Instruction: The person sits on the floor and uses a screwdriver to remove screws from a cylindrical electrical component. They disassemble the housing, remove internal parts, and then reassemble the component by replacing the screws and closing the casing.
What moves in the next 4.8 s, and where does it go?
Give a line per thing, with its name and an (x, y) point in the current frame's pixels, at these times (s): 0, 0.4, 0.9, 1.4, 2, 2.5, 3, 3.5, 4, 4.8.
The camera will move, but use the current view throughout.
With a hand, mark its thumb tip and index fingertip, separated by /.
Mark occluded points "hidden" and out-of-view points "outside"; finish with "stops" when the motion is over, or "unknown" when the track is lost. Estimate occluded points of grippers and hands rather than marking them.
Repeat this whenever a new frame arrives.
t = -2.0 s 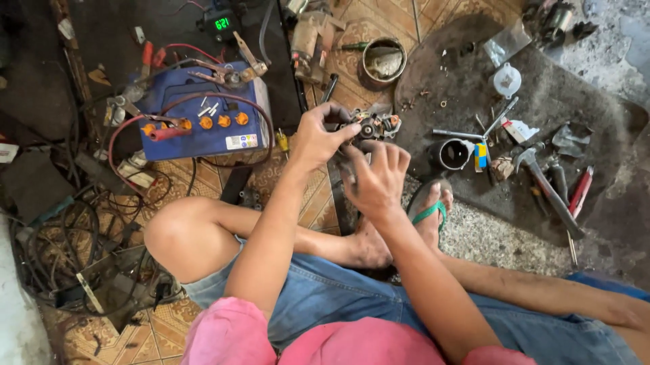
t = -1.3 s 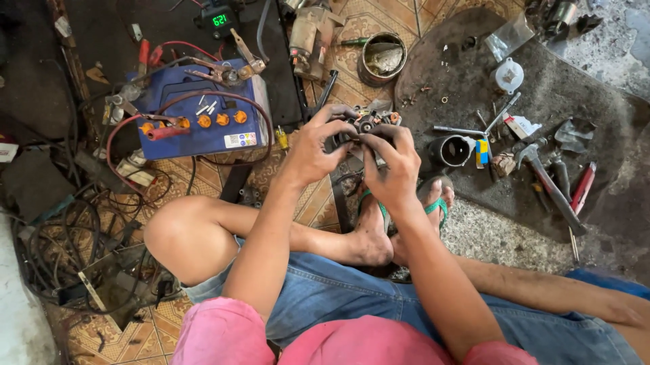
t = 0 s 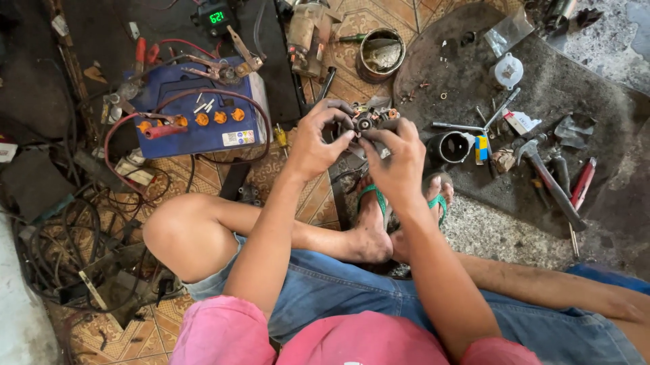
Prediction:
left hand: (353, 133)/(350, 127) (327, 105)/(312, 70) (353, 130)/(346, 106) (350, 130)/(341, 120) (358, 140)/(353, 134) (357, 138)/(358, 132) (363, 137)/(346, 134) (359, 136)/(340, 127) (353, 125)/(338, 108) (332, 128)/(322, 117)
right hand: (364, 141)/(367, 136) (362, 140)/(363, 138) (362, 137)/(363, 135) (361, 136)/(365, 138) (366, 148)/(363, 138) (370, 150)/(363, 138) (382, 141)/(386, 130) (378, 137)/(378, 128) (502, 123)/(504, 120) (499, 146)/(507, 141)

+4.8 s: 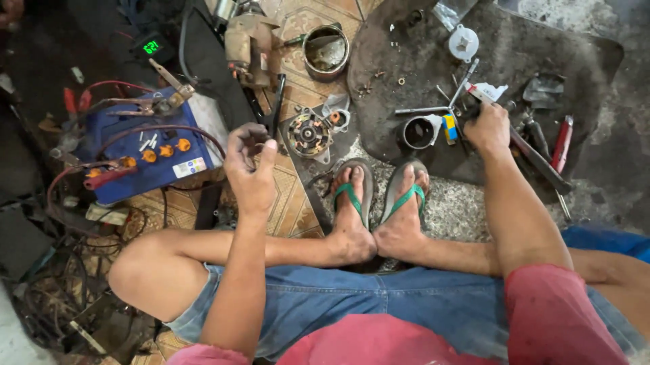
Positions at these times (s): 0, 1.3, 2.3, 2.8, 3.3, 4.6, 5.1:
left hand: (273, 140)/(261, 131) (322, 145)/(311, 108) (314, 130)/(306, 125) (313, 130)/(305, 122) (310, 132)/(305, 125) (317, 161)/(292, 104) (327, 149)/(276, 109)
right hand: (469, 118)/(477, 112) (337, 140)/(331, 131) (321, 125)/(319, 121) (327, 116)/(328, 119) (315, 126)/(315, 124) (373, 123)/(352, 106) (469, 96)/(473, 91)

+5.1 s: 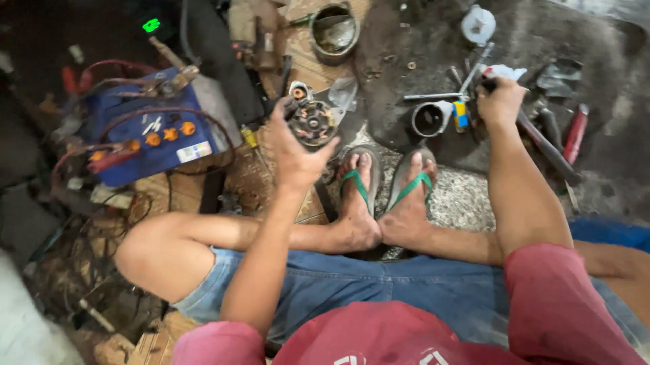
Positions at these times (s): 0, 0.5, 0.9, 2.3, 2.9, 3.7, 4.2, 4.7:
left hand: (334, 139)/(284, 98) (334, 151)/(278, 85) (339, 150)/(255, 102) (326, 123)/(321, 116) (318, 120)/(305, 91) (339, 139)/(300, 108) (330, 155)/(313, 98) (337, 135)/(312, 105)
right hand: (480, 87)/(484, 81) (457, 79)/(453, 73) (346, 118)/(339, 109) (348, 119)/(339, 104) (338, 123)/(331, 119) (472, 105)/(479, 102) (474, 103)/(481, 95) (346, 120)/(342, 114)

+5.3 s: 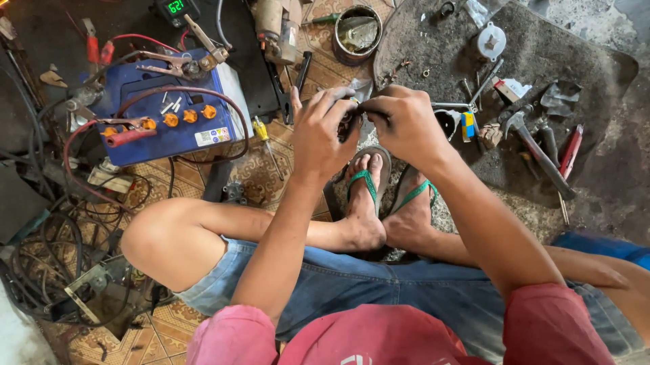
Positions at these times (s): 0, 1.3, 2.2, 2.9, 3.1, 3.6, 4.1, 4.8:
starter motor with exposed brush holder: (347, 118) (349, 113) (347, 112) (339, 117) (334, 120) (328, 120) (330, 122) (333, 123)
left hand: (361, 120)/(359, 110) (355, 113)/(357, 108) (355, 113)/(356, 109) (354, 112)/(351, 97) (334, 109)/(342, 93) (336, 144)/(336, 86) (342, 147)/(343, 90) (365, 147)/(358, 82)
right hand: (370, 115)/(362, 111) (376, 115)/(375, 108) (359, 112)/(358, 109) (364, 115)/(363, 116) (360, 118)/(358, 121) (361, 116)/(359, 113) (469, 134)/(466, 109) (510, 173)/(518, 157)

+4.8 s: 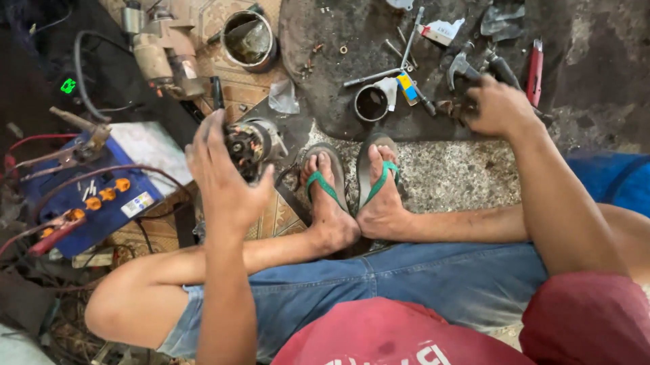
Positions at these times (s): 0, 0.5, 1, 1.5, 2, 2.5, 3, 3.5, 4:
starter motor with exposed brush holder: (247, 146) (240, 149) (240, 149) (240, 149) (240, 149) (240, 149) (249, 145) (257, 137) (253, 140)
claw hammer: (471, 73) (471, 73) (471, 73) (514, 70) (524, 61) (523, 95) stops
small torn white and red carton: (442, 31) (427, 42) hidden hidden hidden (511, 30) stops
small blue and yellow box: (407, 88) (407, 88) (407, 88) (402, 88) (385, 76) (367, 63) stops
left hand: (272, 168)/(226, 113) (404, 116)/(405, 90) (405, 99)/(415, 74) (388, 81)/(399, 73) (377, 66)/(384, 50) (321, 131)/(324, 124) (255, 184)/(226, 116) (272, 150)/(215, 134) (272, 166)/(224, 133)
right hand: (465, 123)/(471, 102) (437, 60)/(450, 47) unknown

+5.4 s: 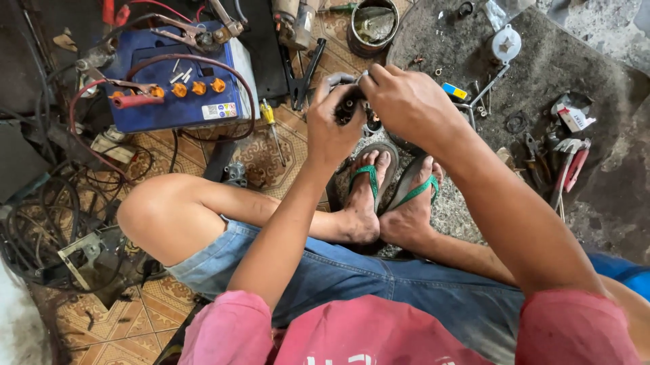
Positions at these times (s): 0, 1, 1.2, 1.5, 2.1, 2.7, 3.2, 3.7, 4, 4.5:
thin dark round insulating plate: (516, 123) (516, 123) (516, 123) (516, 123) (515, 122) (469, 93) (356, 91) (351, 100) stops
left hand: (358, 102)/(361, 88) (356, 97)/(355, 86) (343, 95)/(348, 88) (344, 95)/(352, 84) (342, 91)/(356, 83) (348, 111)/(348, 72) (352, 118)/(339, 83) stops
right hand: (374, 98)/(369, 84) (372, 103)/(368, 100) (378, 98)/(369, 96) (378, 103)/(368, 102) (503, 132)/(527, 104) (448, 101)/(457, 77) (347, 90)/(348, 72) (363, 103)/(356, 83) (360, 105)/(351, 82) (367, 104)/(359, 77)

